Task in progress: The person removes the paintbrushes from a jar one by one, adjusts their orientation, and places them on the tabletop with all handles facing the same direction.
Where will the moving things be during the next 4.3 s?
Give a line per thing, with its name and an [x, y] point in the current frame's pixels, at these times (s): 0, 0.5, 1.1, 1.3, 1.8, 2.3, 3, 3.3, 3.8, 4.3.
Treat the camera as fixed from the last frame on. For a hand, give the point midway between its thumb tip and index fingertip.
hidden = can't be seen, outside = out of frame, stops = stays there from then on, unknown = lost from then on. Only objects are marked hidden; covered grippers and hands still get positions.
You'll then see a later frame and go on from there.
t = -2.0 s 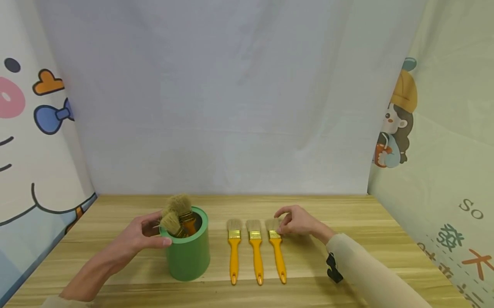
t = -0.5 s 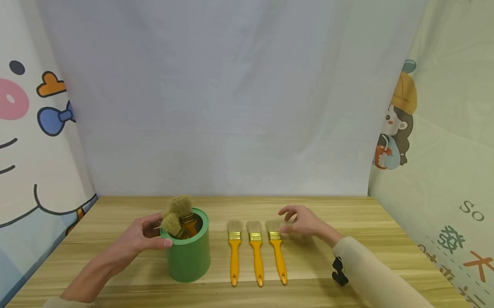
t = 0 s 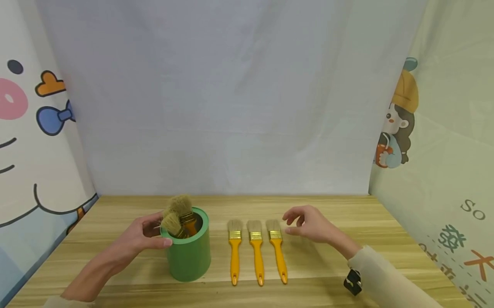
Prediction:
wide paintbrush with yellow handle: [188, 222] [188, 222] [188, 222] [188, 222] [188, 222] [188, 222] [191, 221] [192, 217] [192, 199] [197, 189]
right hand: [279, 221] [272, 226] [227, 224] [210, 216] [189, 201] [183, 202] [186, 202] [186, 197] [188, 178] [196, 164]

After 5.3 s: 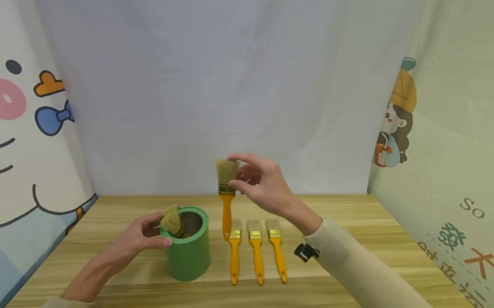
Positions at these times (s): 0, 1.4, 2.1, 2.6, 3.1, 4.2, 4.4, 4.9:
wide paintbrush with yellow handle: [227, 198] [265, 237] [296, 243] [302, 246] [298, 245] stops
right hand: [226, 171] [260, 206] [288, 212] [293, 216] [291, 219] stops

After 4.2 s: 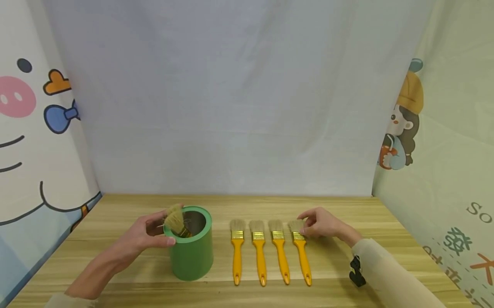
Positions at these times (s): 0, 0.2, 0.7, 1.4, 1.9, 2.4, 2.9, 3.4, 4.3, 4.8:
right hand: [292, 221] [292, 221] [292, 222] [301, 223] [296, 225] [284, 231] [257, 230] [231, 229] [184, 221] [178, 221]

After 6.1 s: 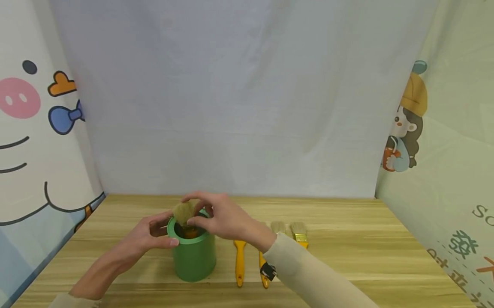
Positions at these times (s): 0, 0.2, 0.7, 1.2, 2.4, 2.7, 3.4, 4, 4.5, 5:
narrow paintbrush with yellow handle: [189, 228] [193, 226] [197, 214] [205, 197] [236, 212] [244, 220] [265, 236] [290, 244] [318, 246] [328, 251]
right hand: [186, 210] [188, 206] [195, 191] [207, 171] [236, 180] [243, 186] [260, 202] [281, 211] [306, 213] [314, 220]

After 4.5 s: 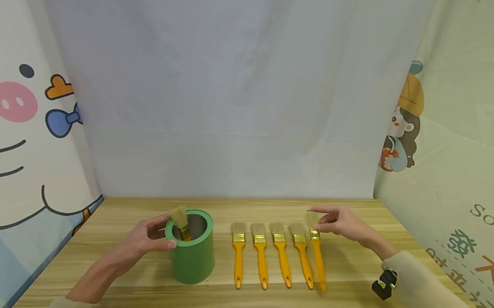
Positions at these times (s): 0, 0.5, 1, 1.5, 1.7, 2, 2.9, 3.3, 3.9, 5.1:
right hand: [304, 214] [312, 220] [309, 224] [308, 226] [308, 226] [308, 226] [309, 226] [307, 214] [280, 215] [214, 216]

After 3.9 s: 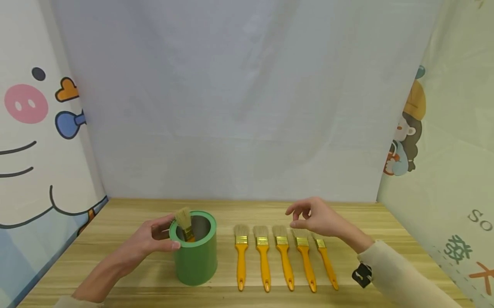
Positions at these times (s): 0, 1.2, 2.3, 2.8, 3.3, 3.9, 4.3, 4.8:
narrow paintbrush with yellow handle: [189, 234] [189, 234] [189, 234] [184, 226] [186, 228] [190, 231] [195, 225] [200, 208]
right hand: [283, 217] [219, 217] [192, 216] [182, 216] [183, 218] [185, 210] [190, 202] [197, 183]

